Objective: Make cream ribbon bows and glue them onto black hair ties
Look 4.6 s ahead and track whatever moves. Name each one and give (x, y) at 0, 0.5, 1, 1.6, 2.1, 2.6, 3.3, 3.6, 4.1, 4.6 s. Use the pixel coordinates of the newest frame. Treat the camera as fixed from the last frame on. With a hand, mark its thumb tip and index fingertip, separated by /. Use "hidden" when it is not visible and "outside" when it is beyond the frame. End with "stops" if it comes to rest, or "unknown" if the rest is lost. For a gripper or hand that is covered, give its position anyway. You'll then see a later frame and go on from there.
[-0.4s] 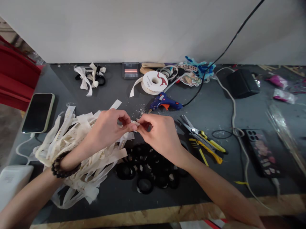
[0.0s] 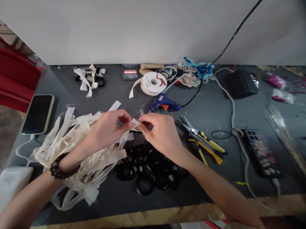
cream ribbon bow: (135, 125) (136, 124) (135, 124) (136, 123) (134, 124) (136, 125) (130, 120) stops
left hand: (134, 123)/(130, 126) (133, 124)/(131, 126) (133, 122)/(130, 123) (137, 121)/(132, 120) (131, 114)/(129, 113) (138, 126)/(132, 117) (131, 119)/(124, 112) (134, 119)/(125, 113) (132, 122)/(125, 114) (129, 118)/(124, 117)
right hand: (137, 124)/(138, 129) (139, 126)/(142, 129) (136, 124)/(136, 126) (136, 122)/(136, 123) (138, 121)/(136, 122) (137, 122)/(137, 123) (135, 121)/(135, 120) (135, 120)/(137, 122) (132, 124)/(134, 127) (133, 121)/(137, 126)

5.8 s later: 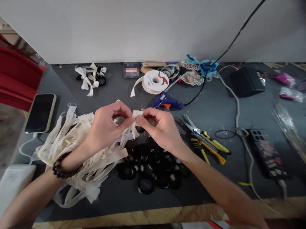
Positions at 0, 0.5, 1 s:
left hand: (135, 119)/(130, 119) (136, 117)/(131, 110) (136, 117)/(134, 120)
right hand: (134, 118)/(138, 122) (135, 120)/(137, 124) (131, 127)/(133, 131)

